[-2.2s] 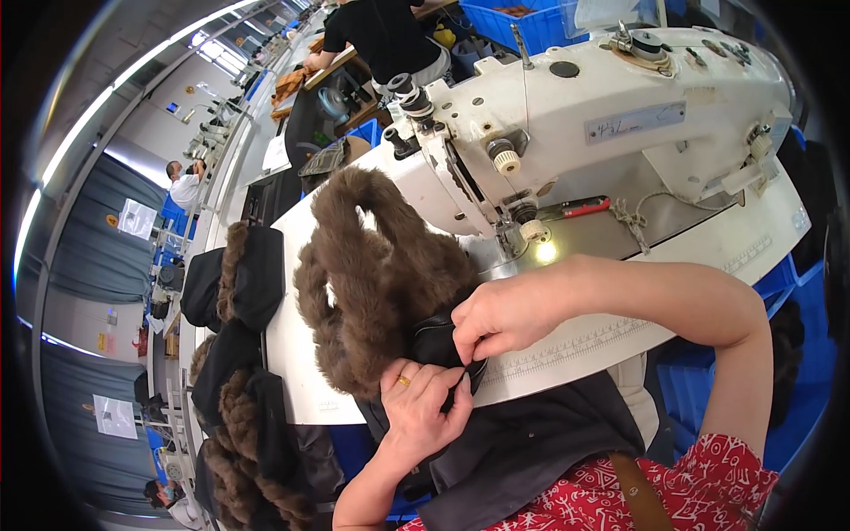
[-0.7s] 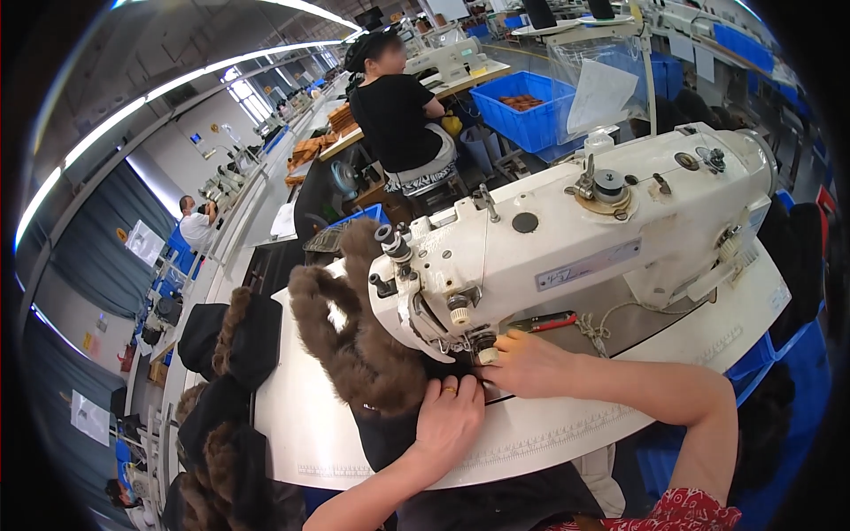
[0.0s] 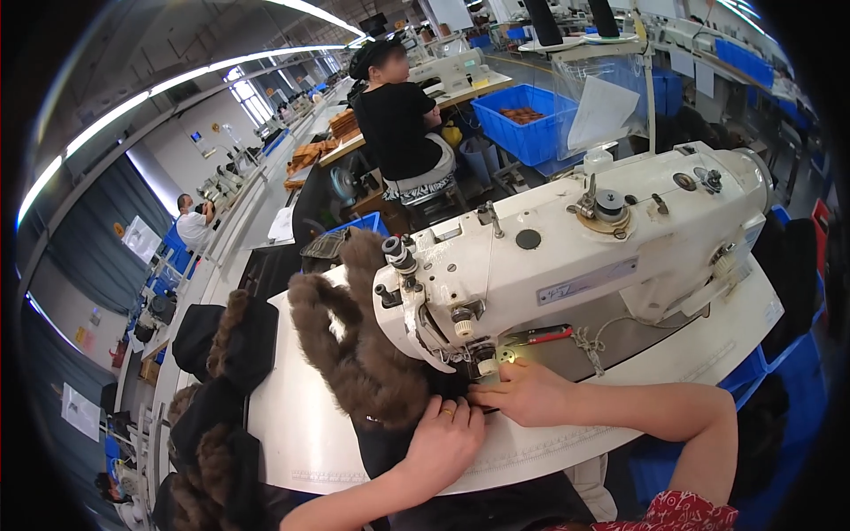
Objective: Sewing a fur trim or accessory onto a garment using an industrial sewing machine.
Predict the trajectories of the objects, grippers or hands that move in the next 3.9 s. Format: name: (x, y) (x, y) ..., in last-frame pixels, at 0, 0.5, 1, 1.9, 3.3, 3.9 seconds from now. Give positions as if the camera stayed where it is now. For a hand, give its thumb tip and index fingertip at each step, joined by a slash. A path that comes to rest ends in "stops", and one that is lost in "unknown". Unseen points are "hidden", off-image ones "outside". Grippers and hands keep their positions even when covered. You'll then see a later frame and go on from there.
black hat with brown fur trim and ears: (379, 365) (373, 361) (375, 370) (368, 368) (355, 380) (342, 383)
left hand: (474, 432)/(468, 420) (454, 415)/(449, 391) (466, 408)/(454, 391) (470, 387)/(463, 374) (469, 423)/(465, 401) (471, 417)/(465, 397)
right hand: (501, 407)/(474, 395) (508, 415)/(481, 404) (513, 408)/(487, 392) (523, 398)/(520, 388) (518, 408)/(510, 398) (515, 405)/(504, 396)

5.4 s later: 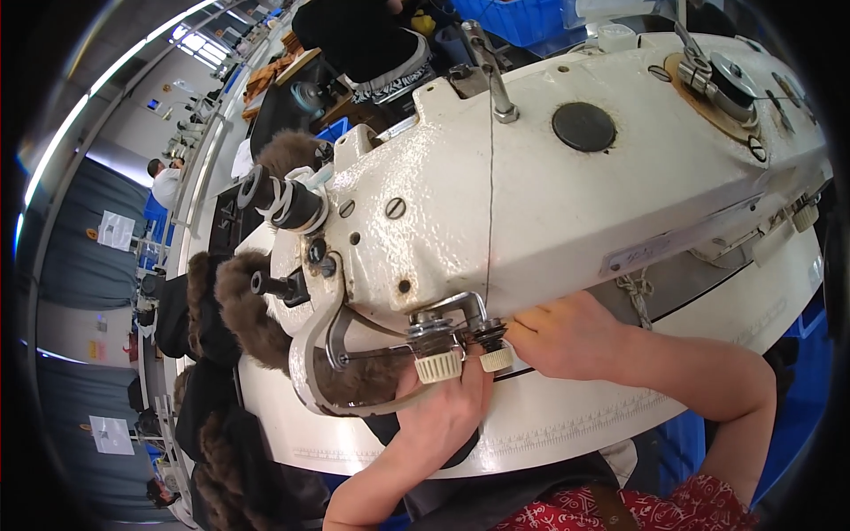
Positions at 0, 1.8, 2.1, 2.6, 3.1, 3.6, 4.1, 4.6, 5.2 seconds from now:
black hat with brown fur trim and ears: (272, 339) (332, 368) (333, 361) (345, 340) (357, 327) (342, 354) (362, 319) (369, 310) (372, 308)
left hand: (478, 361)/(477, 340) (438, 329)/(437, 321) (443, 338)/(451, 322) (472, 393)/(482, 352) (485, 372)/(469, 335) (474, 378)/(480, 348) (480, 366)/(465, 340) (479, 363)/(468, 340) (477, 360)/(465, 341)
right hand: (525, 344)/(501, 321) (490, 392)/(484, 375) (490, 385)/(495, 370) (516, 366)/(516, 350) (530, 366)/(543, 357) (519, 368)/(528, 348) (524, 361)/(528, 352) (528, 364)/(541, 355) (521, 357)/(532, 347)

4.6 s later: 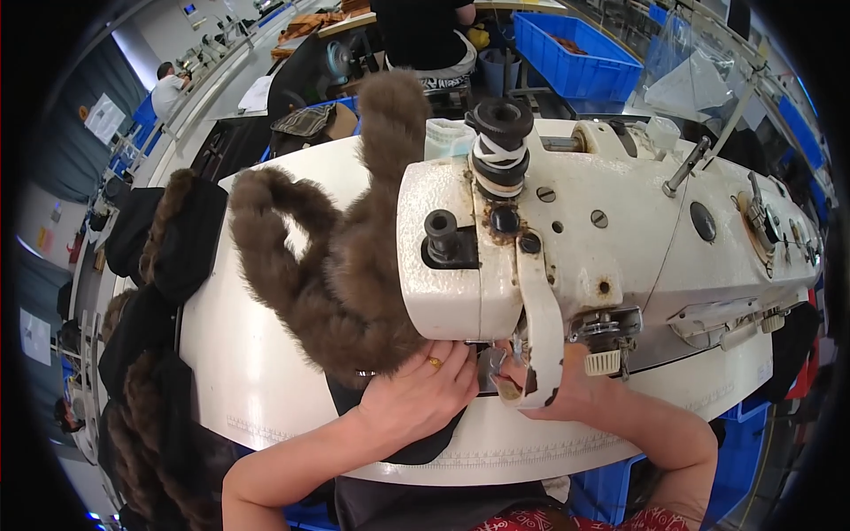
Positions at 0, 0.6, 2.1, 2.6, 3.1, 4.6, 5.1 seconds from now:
black hat with brown fur trim and ears: (361, 292) (365, 291) (364, 276) (367, 280) (376, 278) (379, 254) (365, 264)
left hand: (466, 375)/(460, 351) (463, 372)/(456, 350) (439, 419)/(433, 378) (387, 410)/(334, 356) (363, 358)/(323, 338) (398, 319)/(392, 286) (395, 341)/(389, 293)
right hand: (502, 387)/(516, 381) (498, 378)/(511, 371) (463, 344)/(460, 325) (447, 357)/(458, 338) (436, 388)/(451, 361) (426, 418)/(435, 358) (446, 373)/(423, 358)

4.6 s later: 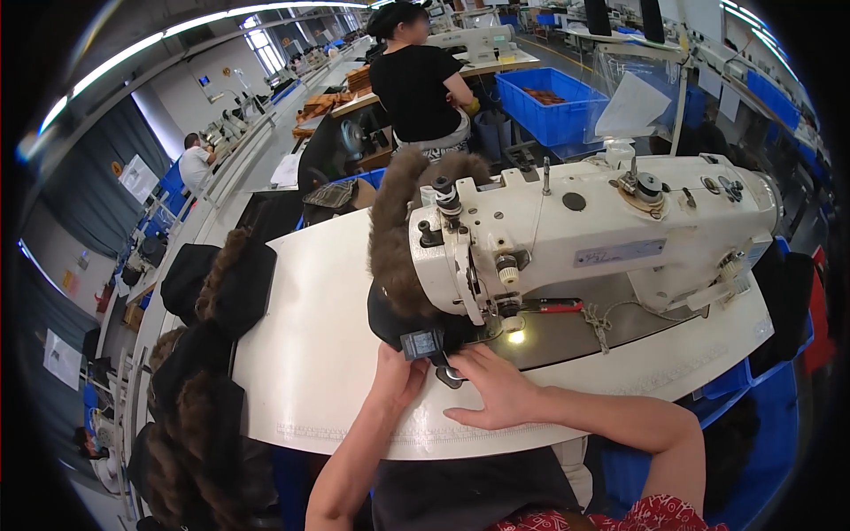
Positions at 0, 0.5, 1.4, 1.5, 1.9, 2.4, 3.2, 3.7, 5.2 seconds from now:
black hat with brown fur trim and ears: (405, 285) (395, 293) (400, 305) (399, 305) (401, 292) (404, 269) (402, 273) (402, 276) (396, 278)
left hand: (423, 336)/(417, 312) (422, 353)/(415, 319) (411, 410)/(391, 420) (423, 408)/(400, 405) (408, 376)/(374, 354) (421, 336)/(399, 314) (428, 325)/(412, 309) (431, 328)/(413, 313) (450, 346)/(411, 324)
right hand: (450, 410)/(453, 359) (462, 365)/(444, 361) (487, 343)/(479, 333) (477, 355)/(473, 344) (460, 377)/(466, 350) (449, 391)/(456, 349) (456, 388)/(451, 371) (474, 356)/(464, 332) (460, 364)/(470, 349)

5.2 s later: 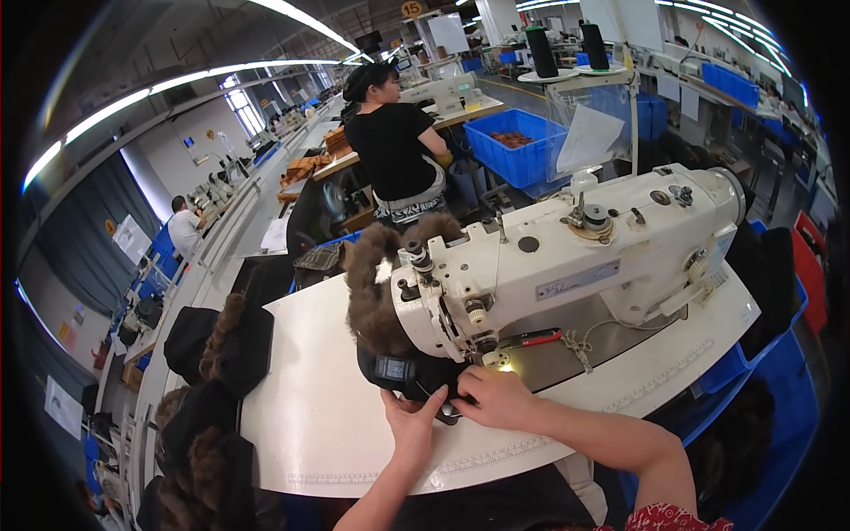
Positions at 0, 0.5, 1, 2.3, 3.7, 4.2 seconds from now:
black hat with brown fur trim and ears: (388, 332) (386, 338) (387, 342) (379, 337) (375, 334) (358, 359)
left hand: (445, 389)/(406, 373) (441, 394)/(402, 376) (466, 430)/(478, 406) (440, 416)/(448, 398) (440, 397)/(456, 378) (428, 408)/(438, 397)
right hand: (457, 405)/(464, 390) (461, 413)/(467, 405) (488, 424)/(472, 409) (465, 387)/(452, 368) (449, 375)/(449, 372) (481, 396)/(487, 391)

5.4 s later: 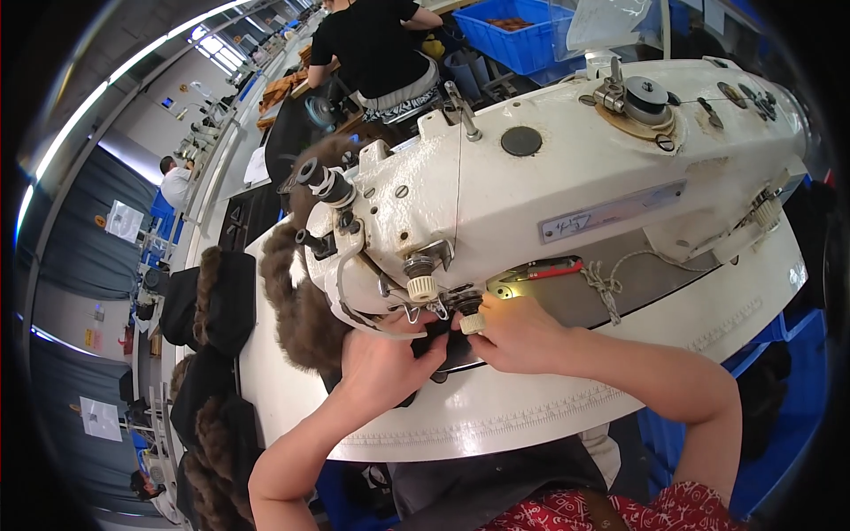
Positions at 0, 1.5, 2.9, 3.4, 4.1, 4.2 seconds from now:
black hat with brown fur trim and ears: (319, 325) (310, 337) (343, 331) (372, 302) (360, 312) (356, 312)
left hand: (438, 340)/(434, 328) (438, 342)/(429, 335) (466, 367)/(470, 337) (476, 372)/(471, 338) (474, 372)/(470, 339) (470, 368)/(470, 340)
right hand: (480, 342)/(478, 327) (493, 342)/(485, 335) (506, 362)/(501, 354) (517, 338)/(503, 331) (530, 340)/(532, 340) (529, 338)/(531, 339)

